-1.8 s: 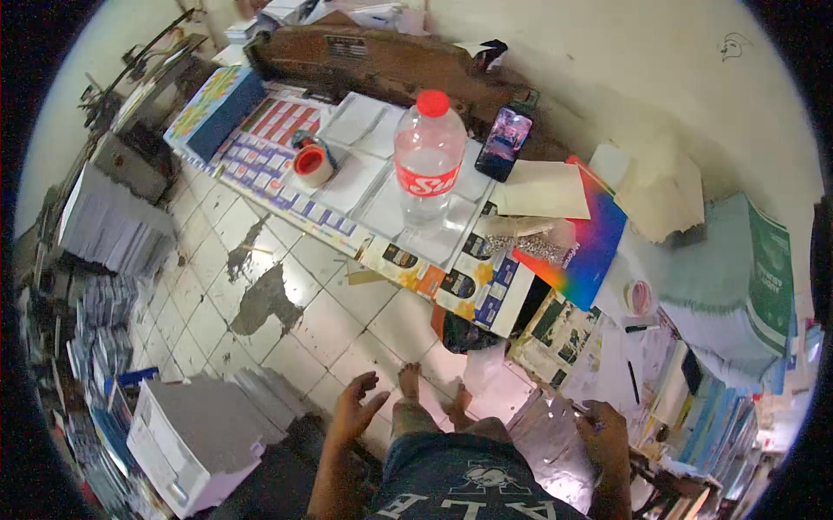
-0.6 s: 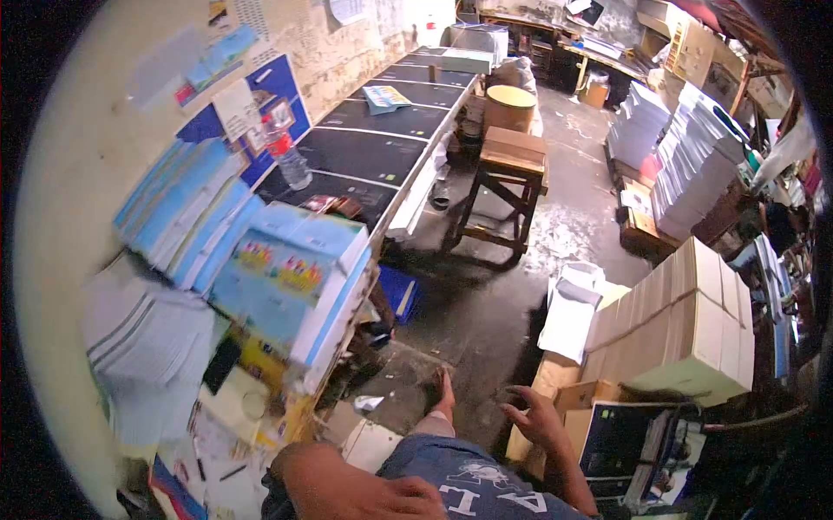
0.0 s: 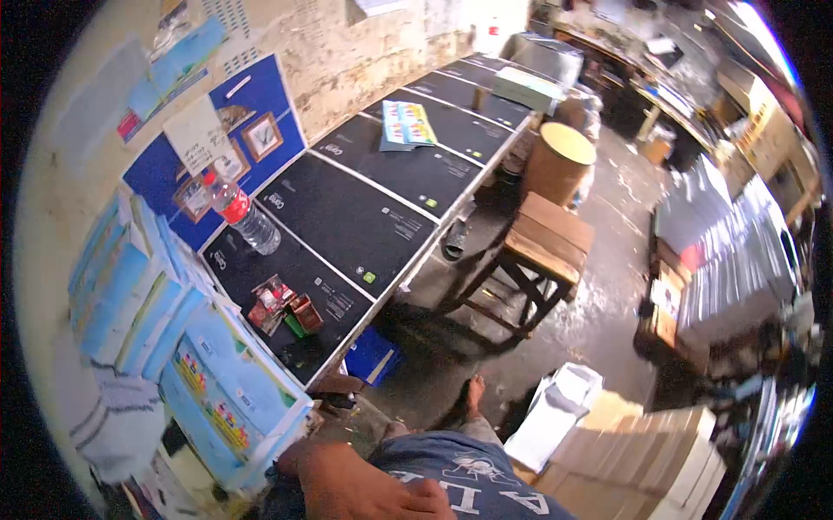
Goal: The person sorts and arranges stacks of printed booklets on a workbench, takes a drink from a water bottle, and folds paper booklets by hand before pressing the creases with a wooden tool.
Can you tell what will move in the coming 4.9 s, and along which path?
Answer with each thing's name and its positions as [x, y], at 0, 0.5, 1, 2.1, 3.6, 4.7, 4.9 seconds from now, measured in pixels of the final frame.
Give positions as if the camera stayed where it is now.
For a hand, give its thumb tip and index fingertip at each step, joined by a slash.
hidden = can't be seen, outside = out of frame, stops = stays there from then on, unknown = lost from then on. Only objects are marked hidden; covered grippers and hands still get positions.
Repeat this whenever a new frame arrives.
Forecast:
clear water bottle with red label: [242, 214] [242, 214] [242, 214] [242, 214] [374, 175] hidden hidden
red bottle cap: [208, 177] [208, 177] [208, 177] [208, 177] [383, 134] [378, 147] [368, 148]
left hand: outside [570, 422]/[586, 336] [479, 318]/[443, 280] [286, 212]/[239, 235] [393, 180]/[362, 179] unknown
right hand: [538, 482]/[540, 482] [587, 276]/[587, 277] [555, 324]/[554, 322] [448, 168]/[458, 163] [401, 109]/[392, 107] [378, 140]/[371, 135] [375, 135]/[367, 130]

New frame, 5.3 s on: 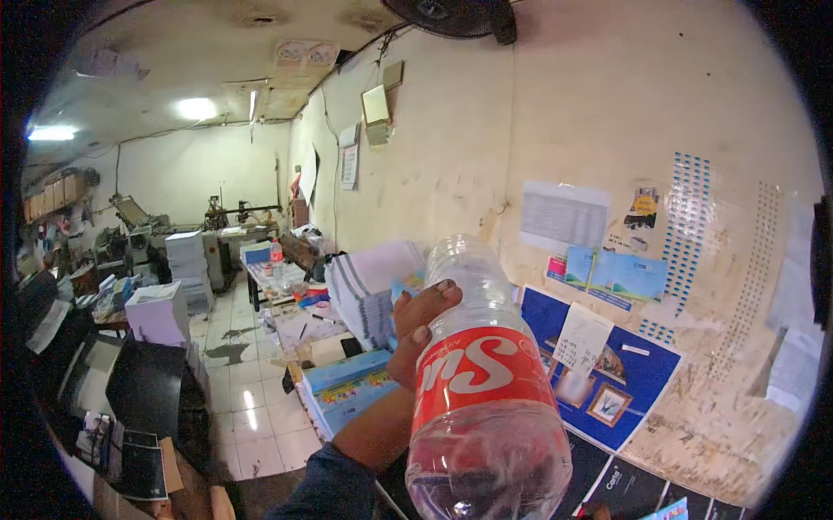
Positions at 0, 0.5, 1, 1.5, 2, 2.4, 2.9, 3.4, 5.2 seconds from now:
clear water bottle with red label: hidden hidden hidden hidden outside outside [482, 439] [470, 447] [471, 451]
red bottle cap: [585, 514] [591, 513] [597, 513] [623, 506] [543, 519] [526, 513] [496, 416] [458, 410] [482, 413]
right hand: [578, 518]/[583, 513] outside/[588, 519] [592, 518]/[597, 512] [614, 516]/[622, 504] outside outside/[535, 518] [525, 514]/[533, 496] outside unknown

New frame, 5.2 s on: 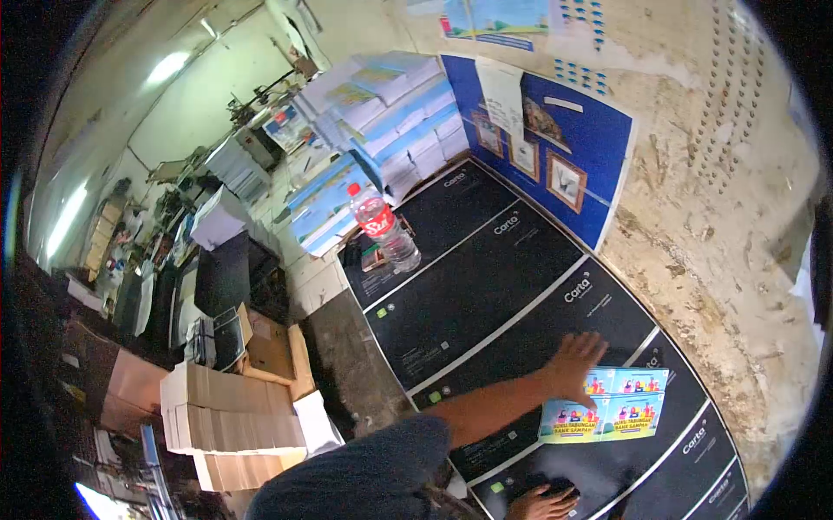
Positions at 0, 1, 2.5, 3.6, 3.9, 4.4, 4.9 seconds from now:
small pile of folded colorful booklets: [605, 404] [584, 325] [586, 337] stops
bunch of printed sheets with white backs: hidden hidden hidden hidden hidden outside [508, 489]
left hand: [589, 398]/[600, 342] [574, 335]/[562, 300] [504, 513]/[526, 497] [512, 506]/[527, 490] [512, 506]/[527, 490] outside/[518, 506] [465, 450]/[476, 443]
right hand: [548, 480]/[572, 486] [546, 487]/[573, 491] outside unknown

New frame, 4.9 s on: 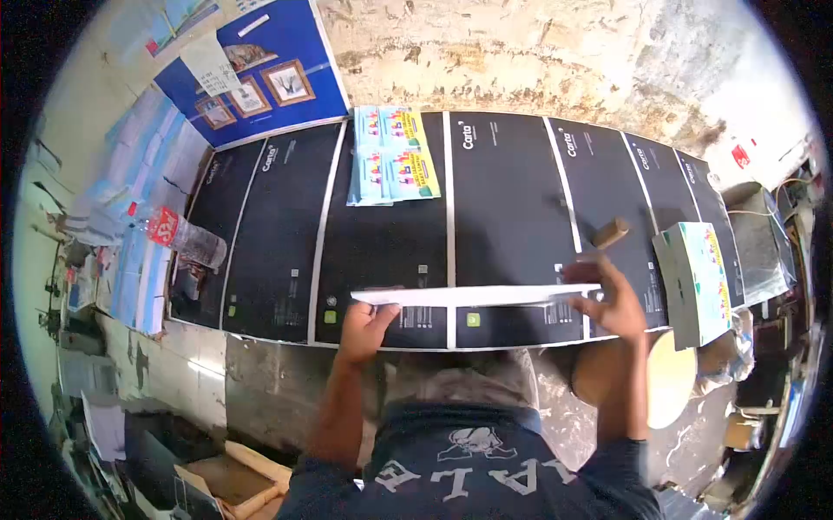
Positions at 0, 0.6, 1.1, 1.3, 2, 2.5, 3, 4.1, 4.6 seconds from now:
bunch of printed sheets with white backs: [476, 295] [473, 327] [469, 341] [469, 342] [473, 340] [474, 312] [483, 310] [507, 309] [514, 305]
left hand: [396, 306]/[397, 292] [406, 329]/[407, 320] [409, 339]/[406, 338] [388, 345]/[386, 330] [396, 355]/[391, 342] [412, 320]/[380, 331] [426, 313]/[455, 274] [467, 316]/[502, 311] [459, 318]/[488, 319]
right hand: [553, 306]/[562, 263] [545, 332]/[542, 328] [552, 357]/[542, 340] [551, 355]/[542, 341] [548, 354]/[551, 337] [530, 316]/[553, 330] [532, 315]/[556, 333] [504, 309]/[538, 261] [510, 309]/[545, 267]

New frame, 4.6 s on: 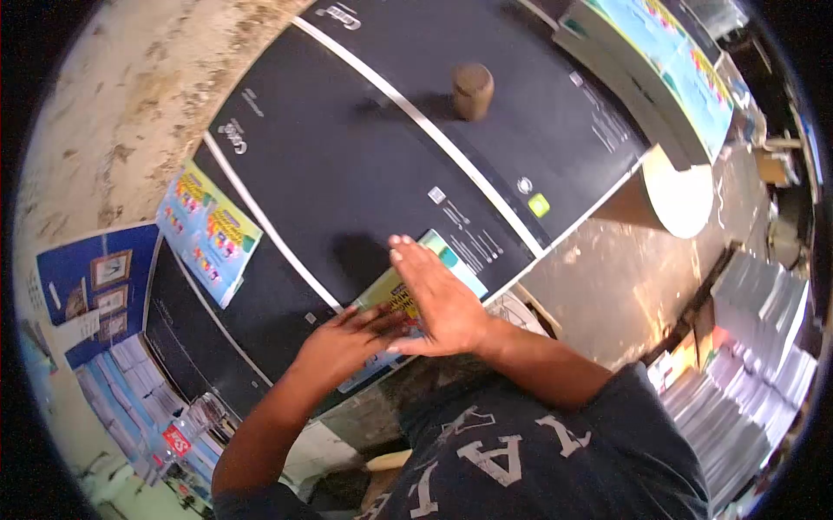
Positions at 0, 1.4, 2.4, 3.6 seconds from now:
bunch of printed sheets with white backs: [406, 305] [359, 339] [376, 333] [372, 335]
wooden cylinder tool: [472, 91] [472, 91] [472, 91] [374, 386]
left hand: [370, 349]/[399, 326] [349, 352]/[314, 333] [367, 353]/[361, 324] [366, 353]/[362, 320]
right hand: [390, 344]/[397, 249] [372, 322]/[347, 292] [449, 100]/[441, 143] [340, 449]/[352, 437]

